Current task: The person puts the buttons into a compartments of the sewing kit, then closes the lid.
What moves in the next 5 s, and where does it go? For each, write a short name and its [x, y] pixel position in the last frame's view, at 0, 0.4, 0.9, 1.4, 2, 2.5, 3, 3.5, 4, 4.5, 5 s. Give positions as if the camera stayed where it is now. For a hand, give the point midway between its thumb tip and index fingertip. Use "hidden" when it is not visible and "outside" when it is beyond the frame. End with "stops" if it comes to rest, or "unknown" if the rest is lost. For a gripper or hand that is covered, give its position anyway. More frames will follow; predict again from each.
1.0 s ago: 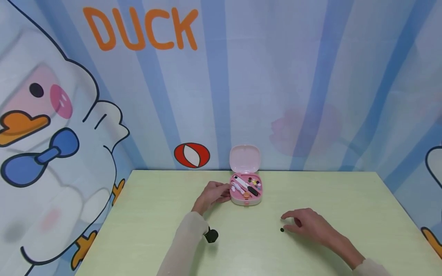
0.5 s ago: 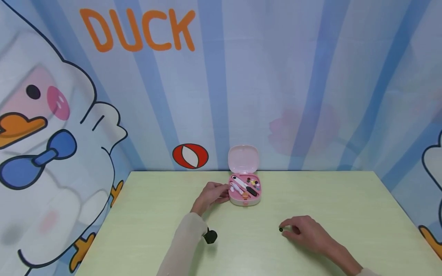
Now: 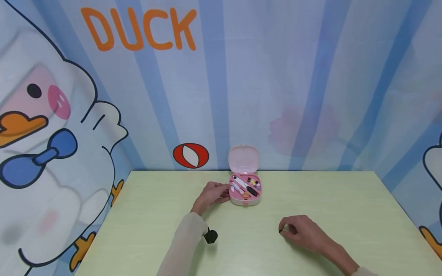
small black button: [280, 230] [280, 229] [276, 221] [270, 200] [261, 187] [259, 185] [257, 182] hidden hidden hidden hidden
right hand: [275, 225] [275, 224] [271, 213] [267, 195] [259, 183] [256, 182] [255, 179] [257, 167] [252, 153] stops

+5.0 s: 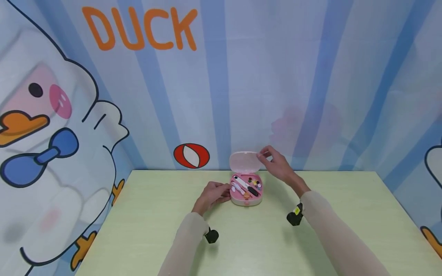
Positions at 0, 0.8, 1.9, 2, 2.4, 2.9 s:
pink sewing kit lid: [245, 162] [245, 175] [246, 185] stops
right hand: [254, 154] [254, 175] [253, 187] [253, 187] stops

